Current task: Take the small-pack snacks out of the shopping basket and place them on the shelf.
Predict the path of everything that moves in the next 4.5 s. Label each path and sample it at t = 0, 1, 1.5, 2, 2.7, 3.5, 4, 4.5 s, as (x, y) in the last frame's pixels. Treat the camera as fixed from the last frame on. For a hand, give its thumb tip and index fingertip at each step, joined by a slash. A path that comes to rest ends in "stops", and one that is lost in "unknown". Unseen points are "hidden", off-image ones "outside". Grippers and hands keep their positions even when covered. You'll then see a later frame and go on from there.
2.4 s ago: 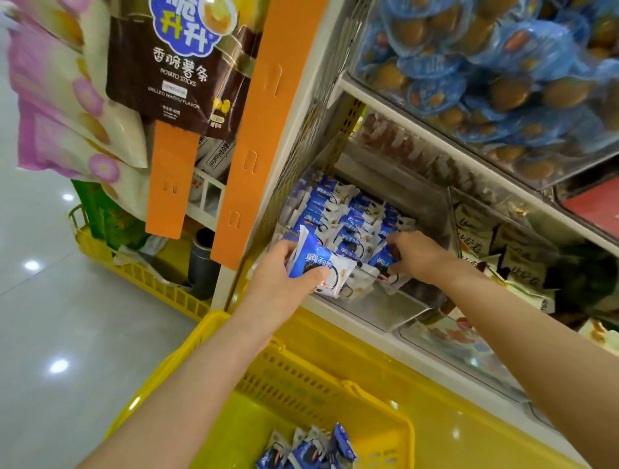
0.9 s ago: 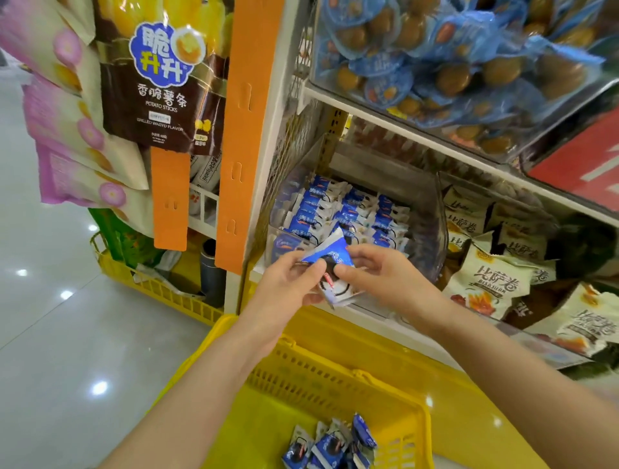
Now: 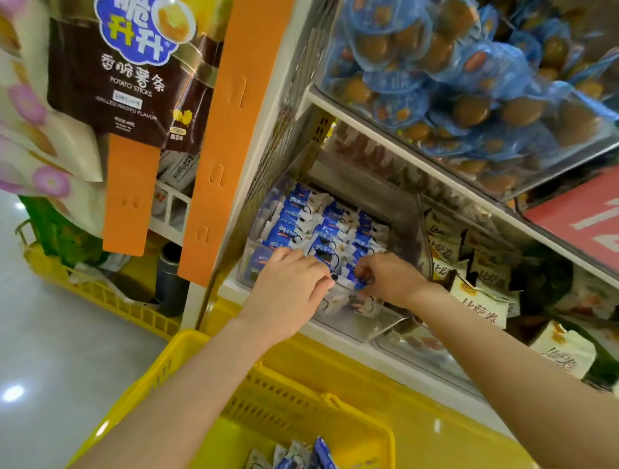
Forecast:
blue and white snack packet: (360, 281) (364, 300) (364, 300) (364, 300) (364, 300) (364, 300) hidden hidden
blue and white snack packet: (323, 454) (323, 454) (310, 453) (295, 462) (312, 462) (411, 291) (361, 305) (355, 314)
blue and white snack packet: hidden outside outside outside (293, 425) (323, 341) (317, 291) (309, 286)
left hand: (337, 276)/(334, 274) (279, 439)/(280, 423) outside/(245, 467) outside (303, 427)/(299, 410) (326, 317)/(327, 313) (321, 269)/(321, 267) (313, 267)/(313, 265)
right hand: (358, 290)/(355, 277) (323, 449)/(328, 435) (304, 458)/(316, 446) (287, 466)/(295, 443) outside/(323, 420) (409, 287)/(411, 264) (359, 298)/(355, 283) (351, 285)/(361, 296)

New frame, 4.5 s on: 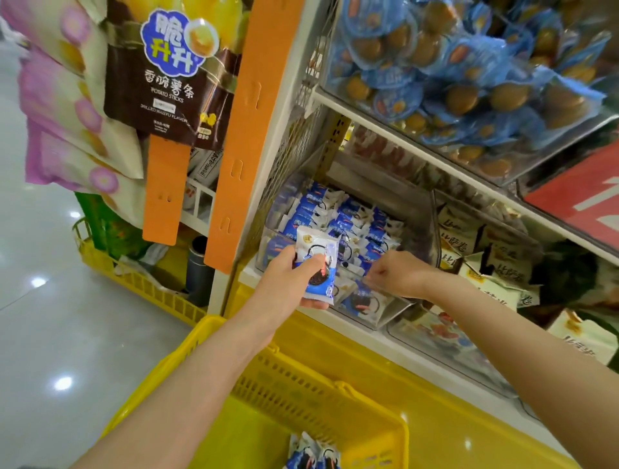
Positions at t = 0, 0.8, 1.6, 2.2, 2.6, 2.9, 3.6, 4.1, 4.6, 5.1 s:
blue and white snack packet: (316, 265) (355, 265) (332, 180) stops
blue and white snack packet: hidden hidden hidden hidden hidden hidden outside outside (321, 457) (336, 419)
blue and white snack packet: outside outside outside outside outside outside outside outside (288, 448) (317, 376)
left hand: (321, 249)/(321, 248) (350, 245)/(347, 220) (305, 243)/(303, 251) (303, 243)/(308, 245) (298, 291)/(311, 259) (280, 411)/(286, 401) outside outside (301, 426)/(309, 429) (327, 369)/(327, 354)
right hand: (362, 273)/(372, 285) (352, 267)/(353, 263) (330, 176)/(338, 175) (341, 184)/(341, 195) (356, 336)/(357, 300) (321, 449)/(318, 426) outside outside (325, 450)/outside (344, 417)/(340, 428)

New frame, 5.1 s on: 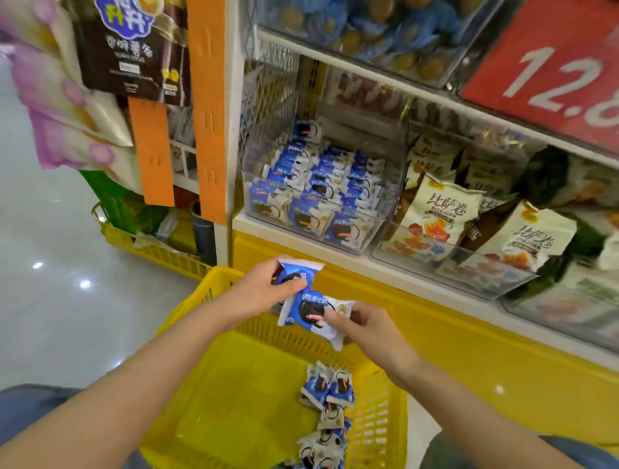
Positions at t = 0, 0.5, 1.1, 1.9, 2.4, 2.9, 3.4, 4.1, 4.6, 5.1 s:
blue and white snack packet: (317, 314) (329, 156) (300, 126) (298, 128) (298, 128) (298, 128) hidden hidden hidden hidden
blue and white snack packet: (294, 278) (250, 199) (241, 183) (260, 184) (293, 183) (334, 135) (304, 133) (305, 140) stops
left hand: (306, 278)/(307, 269) (265, 191)/(256, 183) (252, 177)/(241, 168) (257, 174)/(257, 178) (286, 177)/(290, 169) (291, 169)/(292, 167) (279, 176)/(282, 187) (278, 180)/(284, 182) (294, 248)/(302, 237) (293, 378)/(294, 368)
right hand: (323, 312)/(324, 323) (335, 153)/(339, 166) (308, 124)/(312, 136) (283, 151)/(279, 151) (312, 184)/(306, 182) (339, 135)/(343, 142) (306, 134)/(320, 128) (310, 184)/(310, 173) (331, 303)/(325, 290) (331, 387)/(342, 368)

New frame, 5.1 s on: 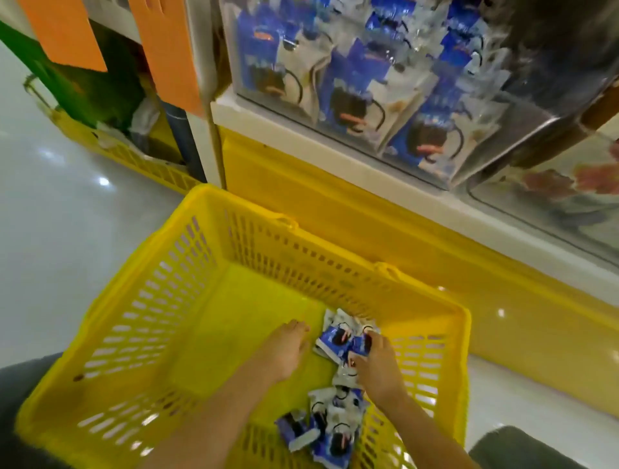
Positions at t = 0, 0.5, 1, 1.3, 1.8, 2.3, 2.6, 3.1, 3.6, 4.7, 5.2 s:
blue and white snack packet: hidden (353, 355) (339, 383) (346, 375) (403, 285) (470, 58) outside outside outside hidden hidden
blue and white snack packet: (338, 336) (333, 349) (316, 382) (316, 372) (348, 303) (325, 164) (270, 40) outside outside outside outside
left hand: (308, 336)/(309, 322) (328, 345)/(321, 341) (316, 384)/(309, 371) (317, 372)/(326, 353) (389, 306)/(371, 271) (359, 133)/(364, 116) outside/(279, 5) outside outside outside outside/(352, 33)
right hand: (354, 351)/(369, 328) (353, 341)/(370, 325) (335, 365)/(348, 358) (346, 349)/(355, 357) (413, 295)/(404, 289) (500, 80)/(478, 61) outside outside outside outside outside

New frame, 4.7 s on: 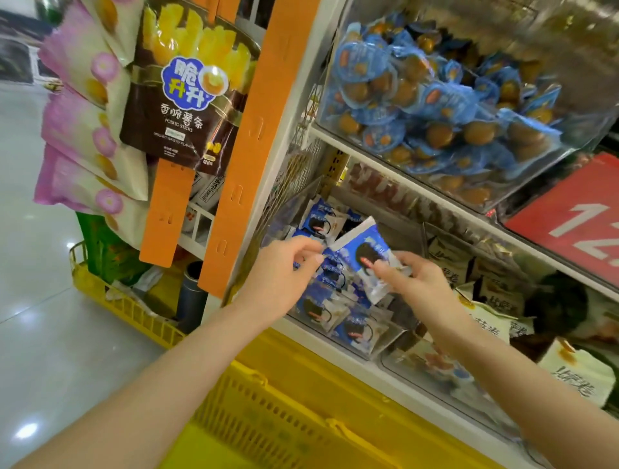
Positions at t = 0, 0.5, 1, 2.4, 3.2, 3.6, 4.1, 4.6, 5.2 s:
blue and white snack packet: (368, 258) (364, 230) (357, 234) (362, 242) (362, 242) (362, 242) (362, 242) (362, 242) hidden
blue and white snack packet: hidden hidden hidden hidden outside outside outside (328, 454) (374, 248)
blue and white snack packet: outside outside outside outside outside outside outside (298, 404) (291, 301)
left hand: (322, 252)/(328, 242) (315, 269)/(317, 276) (312, 272)/(314, 281) (259, 456)/(260, 446) outside outside (275, 452)/(285, 462) (318, 426)/(311, 392) (298, 303)/(294, 278)
right hand: (371, 258)/(371, 257) (359, 229)/(368, 238) (358, 234)/(369, 223) outside outside outside (325, 460)/(321, 448) (324, 465)/(328, 436) (379, 243)/(390, 232)

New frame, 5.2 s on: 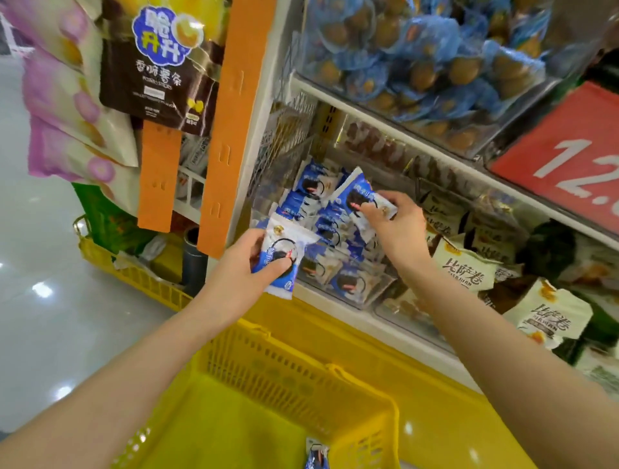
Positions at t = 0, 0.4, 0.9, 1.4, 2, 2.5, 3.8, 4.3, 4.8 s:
blue and white snack packet: (363, 202) (352, 194) (346, 191) stops
blue and white snack packet: (281, 255) (280, 220) (276, 216) (290, 247) (348, 215) (350, 170) (368, 200) (380, 199) (380, 199)
left hand: (288, 256)/(284, 234) (288, 220)/(281, 204) (285, 217)/(277, 202) (293, 239)/(292, 225) (307, 207)/(312, 199) (298, 219)/(299, 231) (302, 229)/(298, 231) (303, 257)/(308, 231) (291, 426)/(294, 417)
right hand: (367, 196)/(379, 186) (351, 194)/(363, 191) (346, 198)/(350, 203) (311, 207)/(303, 203) (345, 213)/(350, 206) (342, 169)/(357, 158) (349, 200)/(356, 190) (348, 297)/(351, 270) (315, 423)/(314, 405)

